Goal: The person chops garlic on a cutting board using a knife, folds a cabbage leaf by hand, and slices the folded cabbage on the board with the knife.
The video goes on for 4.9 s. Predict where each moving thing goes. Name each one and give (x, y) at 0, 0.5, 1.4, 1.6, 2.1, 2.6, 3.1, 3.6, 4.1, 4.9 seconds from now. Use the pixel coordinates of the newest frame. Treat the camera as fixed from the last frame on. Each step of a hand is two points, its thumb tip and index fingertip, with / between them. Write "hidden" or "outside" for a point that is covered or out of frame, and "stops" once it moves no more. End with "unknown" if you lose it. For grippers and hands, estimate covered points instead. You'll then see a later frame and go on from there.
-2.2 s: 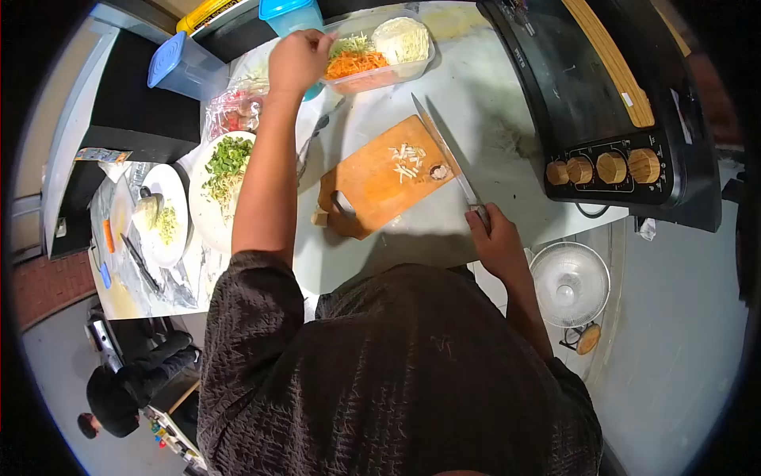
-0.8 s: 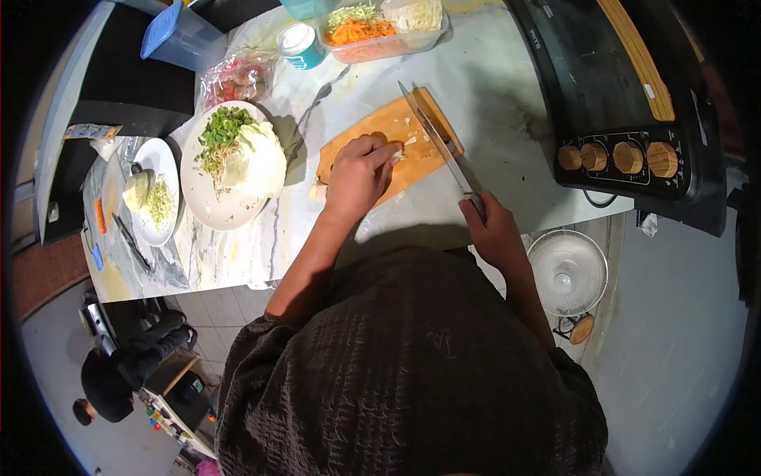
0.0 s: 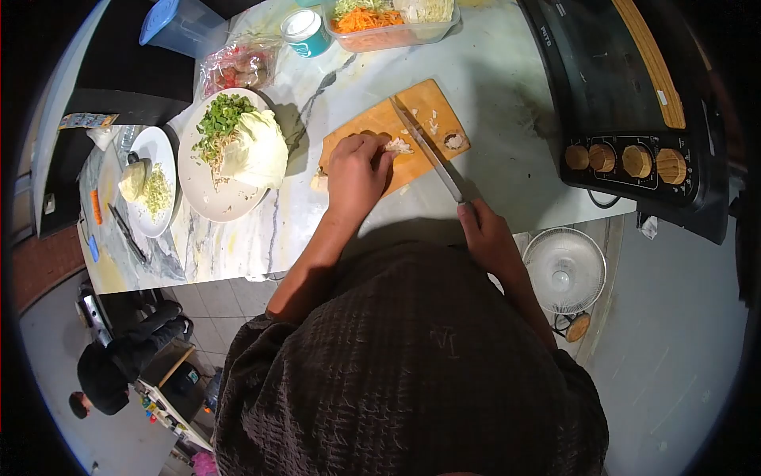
large kitchen knife: (440, 170) (437, 167) (466, 156) (461, 156) (433, 171) (437, 169) (431, 172) stops
chopped garlic pieces: (397, 146) (400, 145) (412, 137) (406, 139) (402, 148) (402, 144) stops
left hand: (392, 157)/(385, 141) (402, 156)/(395, 142) (411, 129)/(407, 124) (402, 141)/(401, 135) (398, 160)/(399, 140) (399, 154)/(389, 144) (397, 153)/(395, 148) stops
right hand: (460, 208)/(467, 219) (458, 203)/(465, 217) (482, 194)/(485, 209) (478, 195)/(482, 209) (456, 209)/(460, 218) (461, 207)/(465, 219) (454, 209)/(462, 219) (443, 211)/(460, 215) stops

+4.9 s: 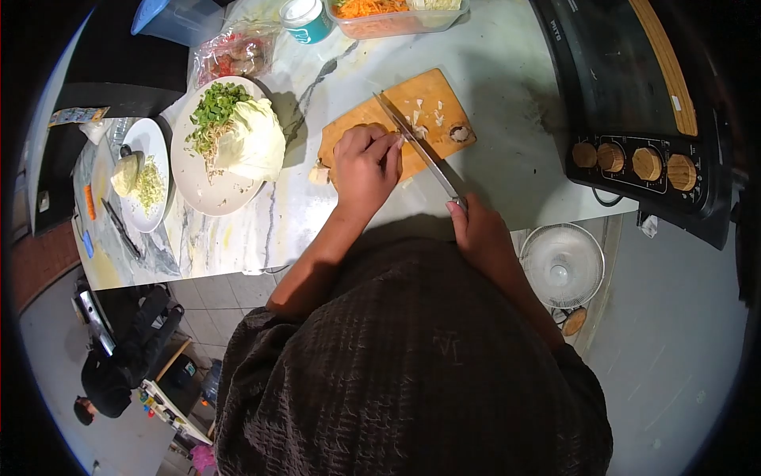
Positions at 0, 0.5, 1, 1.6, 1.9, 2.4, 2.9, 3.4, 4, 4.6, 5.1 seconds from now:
large kitchen knife: (433, 168) (429, 164) (435, 171) (461, 153) (444, 161) (477, 151) (450, 163) (460, 133) (461, 146) (467, 158) (458, 139)
left hand: (397, 144)/(395, 142) (395, 143)/(393, 141) (395, 145)/(393, 141) (401, 143)/(396, 137) (389, 146)/(393, 131) (383, 147)/(383, 126) (377, 141)/(377, 120) (389, 135)/(388, 112) (418, 136)/(419, 113) (434, 169)/(432, 135) (385, 126)/(382, 119)
right hand: (450, 205)/(464, 212) (441, 203)/(458, 206) (449, 205)/(464, 208) (473, 199)/(482, 209) (462, 205)/(474, 216) (484, 191)/(493, 200) (467, 200)/(481, 212) (480, 167)/(490, 176) (477, 178)/(494, 175) (466, 185)/(485, 179) (477, 179)/(489, 177)

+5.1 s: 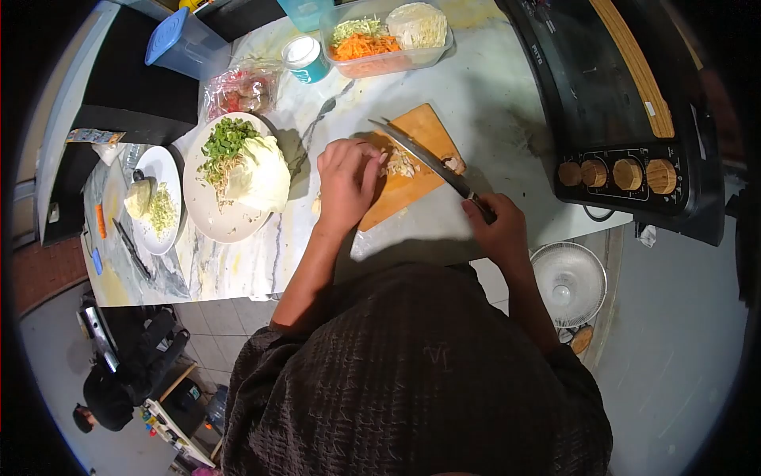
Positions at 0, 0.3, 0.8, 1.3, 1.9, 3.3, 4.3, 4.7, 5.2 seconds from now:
large kitchen knife: (442, 170) (441, 165) (440, 158) (445, 159) (436, 137) stops
chopped garlic pieces: (400, 164) (400, 164) (400, 164) (401, 163) (402, 164) (400, 110) (356, 27) stops
left hand: (380, 161)/(376, 155) (386, 163)/(384, 158) (386, 164)/(385, 159) (396, 171)/(391, 149) (389, 179)/(388, 147) (393, 117)/(389, 106) (330, 16)/(332, 8) (322, 20)/(335, 13) (331, 25)/(330, 19)
right hand: (467, 205)/(478, 203) (466, 198)/(477, 198) (465, 192)/(471, 197) (453, 191)/(472, 185) (410, 184)/(416, 147) (413, 109)/(412, 102) (360, 9)/(362, 6) (381, 1)/outside (398, 36)/(391, 28)

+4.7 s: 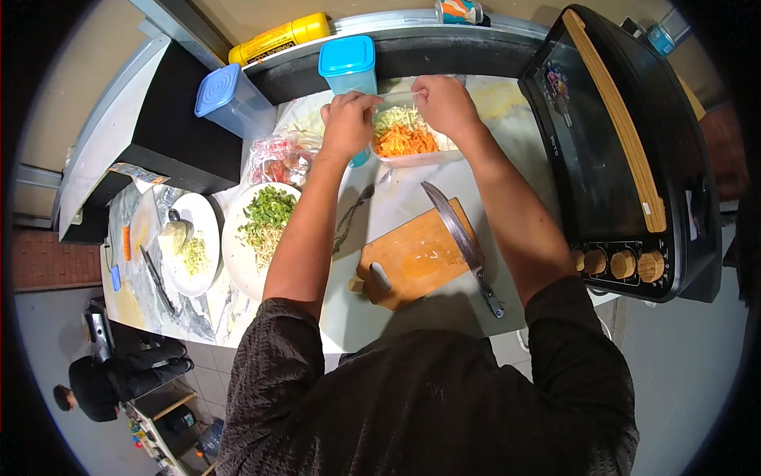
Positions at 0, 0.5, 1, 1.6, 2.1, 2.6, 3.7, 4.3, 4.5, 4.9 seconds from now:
left hand: (369, 110)/(380, 104) (376, 116)/(375, 109) (404, 232)/(407, 228) (418, 261)/(421, 244) (414, 259)/(414, 253) (416, 256)/(416, 250) (421, 257)/(426, 250) stops
right hand: (422, 96)/(415, 89) (436, 139)/(431, 131) (438, 259)/(443, 246) (437, 262)/(442, 238) (436, 265)/(441, 254) (439, 257)/(441, 246) (435, 256)/(436, 255) (454, 251)/(458, 249) (462, 248)/(465, 247) (462, 245)/(465, 244)

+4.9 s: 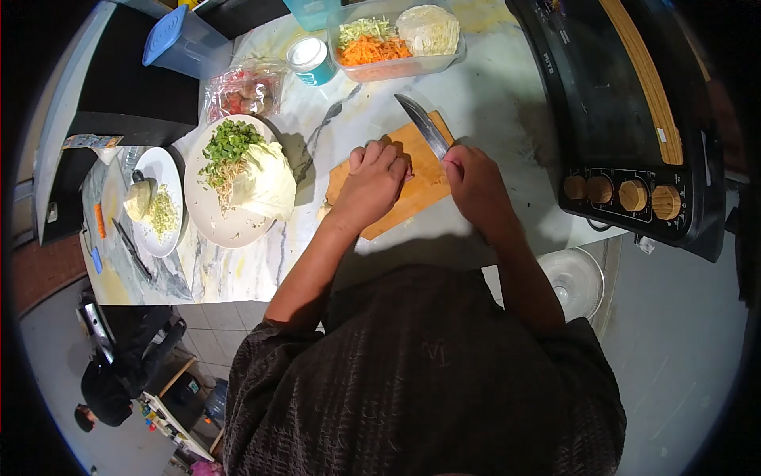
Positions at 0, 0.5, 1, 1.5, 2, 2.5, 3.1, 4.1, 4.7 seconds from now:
left hand: (404, 178)/(405, 170) (343, 75)/(340, 75) (344, 13)/(337, 13) (346, 14)/(335, 19) (341, 18)/(337, 21) (339, 10)/(336, 17) (346, 30)/(329, 35) outside/(351, 453) unknown
right hand: (446, 162)/(450, 161) (401, 49)/(405, 43) (381, 9)/(374, 5) (377, 7)/(378, 3) (382, 9)/(381, 4) (377, 13)/(387, 12) (397, 19)/(396, 8) (514, 162)/(521, 132) (516, 198)/(522, 168)

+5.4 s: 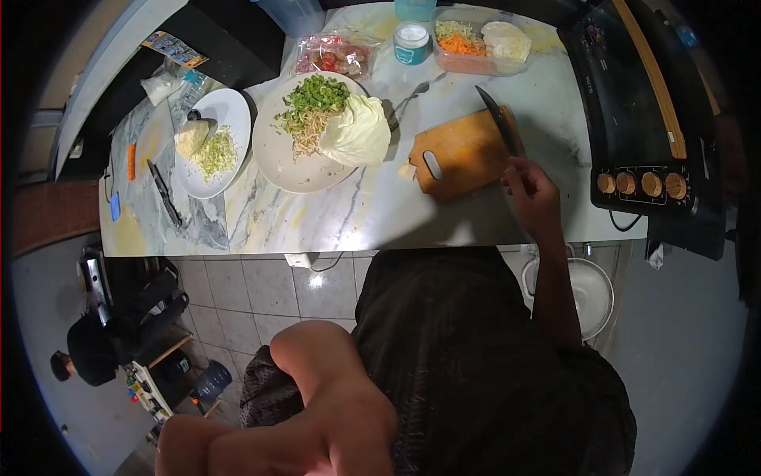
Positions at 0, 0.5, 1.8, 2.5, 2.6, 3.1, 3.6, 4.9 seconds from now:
pale cabbage leaf: (356, 131) (356, 131) (482, 164) (512, 158) (511, 154) (495, 152) (498, 164) (496, 163)
left hand: outside outside (459, 175)/(478, 164) (500, 199)/(497, 168) (501, 196)/(502, 173) (484, 191)/(484, 164) (490, 166)/(472, 125) (486, 170)/(475, 154)
right hand: (508, 172)/(510, 161) (501, 173)/(502, 162) (541, 165)/(505, 145) (529, 178)/(537, 131) (530, 173)/(541, 125) (539, 162)/(539, 125) (529, 177)/(538, 119) (522, 159)/(514, 145)

